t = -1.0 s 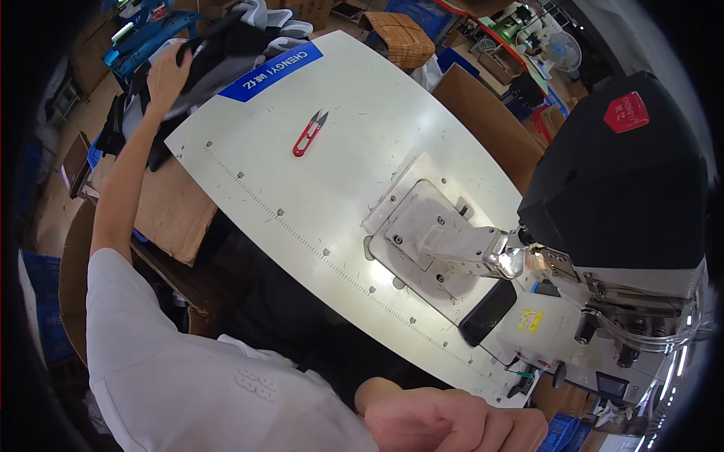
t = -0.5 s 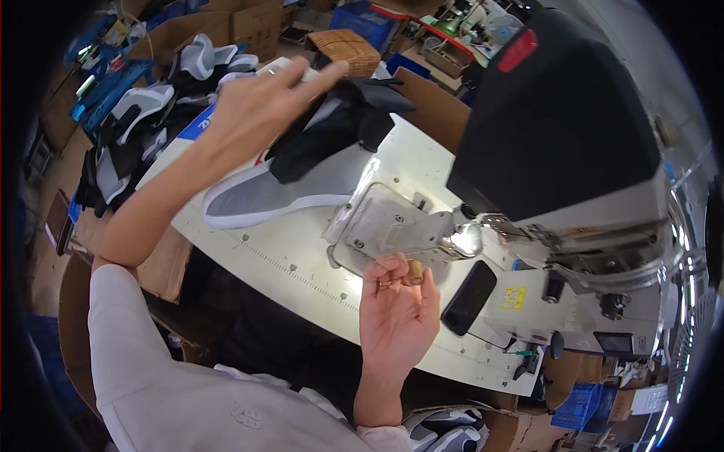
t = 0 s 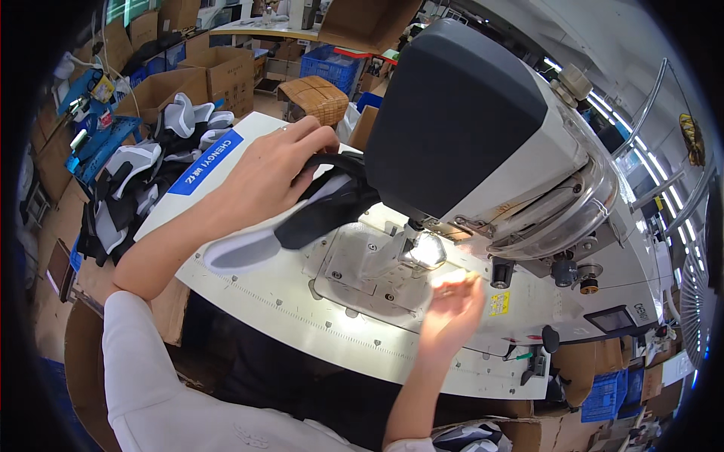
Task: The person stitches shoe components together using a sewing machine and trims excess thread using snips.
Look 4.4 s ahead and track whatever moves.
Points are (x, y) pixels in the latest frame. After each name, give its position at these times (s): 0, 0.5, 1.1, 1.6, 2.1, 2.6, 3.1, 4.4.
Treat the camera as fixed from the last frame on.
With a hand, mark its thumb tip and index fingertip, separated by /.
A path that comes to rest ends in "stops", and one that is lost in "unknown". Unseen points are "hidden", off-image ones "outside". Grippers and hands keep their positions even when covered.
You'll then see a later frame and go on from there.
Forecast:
black and gray shoe upper: (308, 215) (325, 211) (387, 286) (380, 303) (365, 269) (362, 270) (358, 264) (379, 296)
left hand: (310, 173)/(330, 153) (363, 159)/(373, 144) (353, 317)/(397, 272) (387, 273)/(403, 279) (379, 275)/(393, 251) (373, 275)/(390, 253) (368, 268)/(389, 246) (371, 270)/(386, 260)
right hand: (480, 283)/(466, 275) (430, 198)/(427, 200) (441, 279)/(438, 278) (434, 291)/(425, 295) (429, 292)/(423, 271) (436, 300)/(425, 283) (428, 307)/(415, 284) (413, 299)/(419, 275)

